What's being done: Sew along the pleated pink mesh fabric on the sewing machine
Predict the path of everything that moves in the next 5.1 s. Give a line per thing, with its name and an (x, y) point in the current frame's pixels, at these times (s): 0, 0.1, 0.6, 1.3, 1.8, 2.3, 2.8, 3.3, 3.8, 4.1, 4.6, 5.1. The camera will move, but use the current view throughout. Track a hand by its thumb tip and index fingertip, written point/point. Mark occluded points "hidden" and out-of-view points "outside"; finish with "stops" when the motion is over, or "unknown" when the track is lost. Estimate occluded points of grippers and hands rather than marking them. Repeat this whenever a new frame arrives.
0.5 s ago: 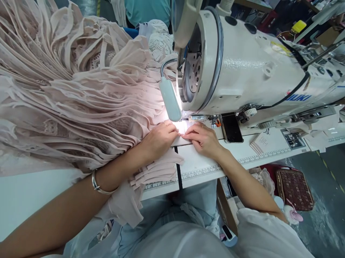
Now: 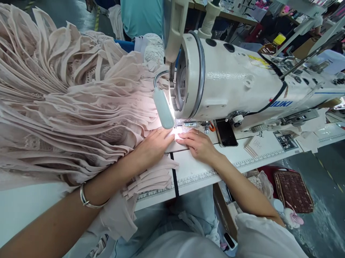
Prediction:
pink mesh garment piece: (172, 135) (173, 134) (172, 134) (167, 129) (165, 129) (165, 129) (165, 129) (164, 128) (149, 113) (146, 116) hidden hidden
pink mesh garment piece: hidden hidden hidden hidden hidden hidden hidden hidden (167, 145) (166, 140) (148, 136) (156, 140)
left hand: (169, 143)/(174, 142) (167, 142)/(173, 141) (171, 138)/(172, 137) (166, 134)/(169, 136) (170, 132)/(171, 130) (169, 133)/(172, 130) (169, 133)/(171, 130) (169, 133)/(170, 129) (154, 125)/(157, 124) (148, 144)/(154, 148) (160, 155)/(171, 151) (150, 156)/(173, 146)
right hand: (189, 141)/(176, 142) (189, 140)/(176, 141) (188, 138)/(175, 135) (189, 137)/(177, 129) (190, 137)/(180, 136) (190, 138)/(177, 131) (187, 137)/(177, 129) (188, 136)/(177, 129) (192, 137)/(184, 136) (171, 155)/(168, 149) (183, 158)/(188, 162) (243, 144)/(246, 142)

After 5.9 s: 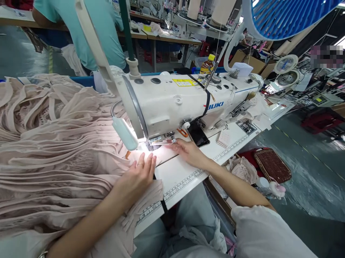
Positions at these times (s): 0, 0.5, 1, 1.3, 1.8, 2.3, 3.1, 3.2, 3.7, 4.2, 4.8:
pink mesh garment piece: (132, 159) (133, 156) (129, 157) (133, 160) (133, 160) (132, 159) (129, 159) (129, 158) (125, 156) stops
small pink fabric tab: (166, 150) (160, 150) (156, 156) (158, 156) (157, 156) (157, 157) (160, 154) (161, 153) (160, 153) (160, 153) (158, 152)
left hand: (143, 169)/(157, 158) (144, 167)/(153, 155) (143, 165)/(152, 155) (147, 167)/(157, 157) (148, 169)/(156, 156) (151, 165)/(157, 157) (151, 165)/(158, 153) (151, 165)/(158, 152) (149, 162)/(157, 152) (148, 161)/(156, 149) (146, 159)/(152, 156)
right hand: (172, 146)/(166, 147) (163, 151)/(167, 154) (157, 151)/(158, 153) (158, 149)/(161, 152) (159, 149)/(161, 153) (158, 154)/(154, 156) (167, 149)/(153, 148) (169, 149)/(152, 148) (165, 148)/(150, 148) (166, 148)/(153, 150) (165, 148)/(156, 150)

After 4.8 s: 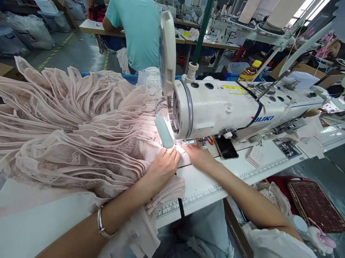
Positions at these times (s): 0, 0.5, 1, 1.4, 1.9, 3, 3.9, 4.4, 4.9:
pink mesh garment piece: (151, 150) (151, 148) (152, 150) (152, 150) (150, 149) (151, 147) (150, 137) stops
left hand: (172, 158)/(176, 156) (170, 154)/(172, 153) (173, 157)/(180, 156) (175, 156)/(176, 159) (171, 159)/(175, 159) (171, 154)/(175, 148) (171, 149)/(172, 150) (172, 150)/(174, 146) (171, 150)/(172, 144)
right hand: (189, 151)/(180, 151) (191, 155)/(177, 152) (193, 150)/(181, 153) (192, 152)/(182, 157) (190, 156)/(178, 160) (190, 154)/(176, 150) (190, 151)/(182, 152) (191, 153)/(179, 148) (183, 152)/(178, 146)

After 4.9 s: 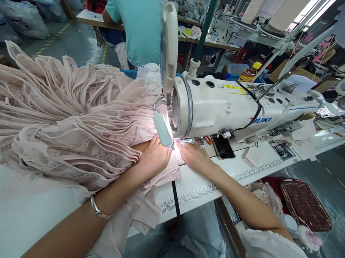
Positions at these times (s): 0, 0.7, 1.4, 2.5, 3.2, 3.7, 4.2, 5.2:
pink mesh garment piece: hidden hidden (169, 158) (156, 159) (151, 154) (151, 155) (152, 153) (151, 150)
small pink fabric tab: hidden hidden hidden hidden (250, 157) (246, 165) (183, 153) (177, 156)
left hand: (169, 148)/(170, 142) (168, 148)/(170, 143) (157, 149)/(157, 151) (151, 202)/(146, 210) (164, 165)/(162, 173) (164, 165)/(167, 166) (150, 170)/(164, 159) (163, 159)/(171, 150)
right hand: (181, 150)/(176, 144) (181, 149)/(176, 144) (189, 148)/(181, 147) (177, 161)/(178, 155) (249, 159)/(251, 156) (250, 154)/(240, 156) (188, 149)/(187, 144) (181, 149)/(182, 153)

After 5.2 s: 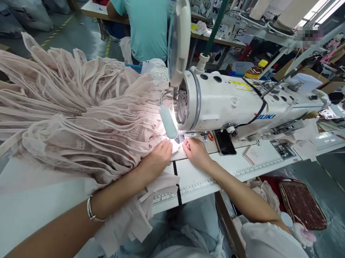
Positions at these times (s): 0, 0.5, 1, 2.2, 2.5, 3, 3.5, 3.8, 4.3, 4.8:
left hand: (166, 153)/(174, 144) (171, 160)/(180, 150) (171, 156)/(180, 149) (176, 154)/(183, 149) (176, 153)/(182, 147) (177, 152)/(181, 145) (172, 149)/(177, 146) (167, 145)/(173, 145) (170, 147)/(176, 146) (172, 148)/(179, 149)
right hand: (184, 144)/(184, 148) (185, 144)/(186, 148) (182, 149)/(179, 149) (192, 146)/(177, 141) (190, 145)/(176, 140) (187, 145)/(176, 140) (190, 145)/(180, 141) (190, 149)/(178, 147) (192, 146)/(180, 144) (191, 145)/(180, 146)

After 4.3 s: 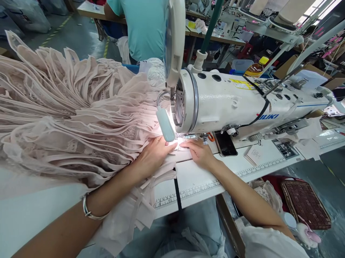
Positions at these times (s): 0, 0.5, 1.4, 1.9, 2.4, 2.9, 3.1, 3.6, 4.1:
pink mesh garment piece: (151, 140) (151, 141) (151, 141) (150, 140) (150, 139) (150, 140) (150, 140) (149, 133) (150, 132)
left hand: (169, 149)/(175, 148) (171, 150)/(178, 151) (167, 151)/(175, 149) (167, 149)/(174, 150) (171, 148)/(173, 147) (171, 148)/(170, 151) (166, 148)/(167, 153) (161, 143)/(165, 142) (163, 142)/(167, 141)
right hand: (192, 147)/(180, 145) (191, 147)/(180, 147) (188, 151)/(178, 155) (190, 151)/(178, 151) (189, 150)/(176, 146) (189, 148)/(177, 143) (189, 147)/(179, 143) (189, 147)/(180, 145) (190, 148)/(178, 141)

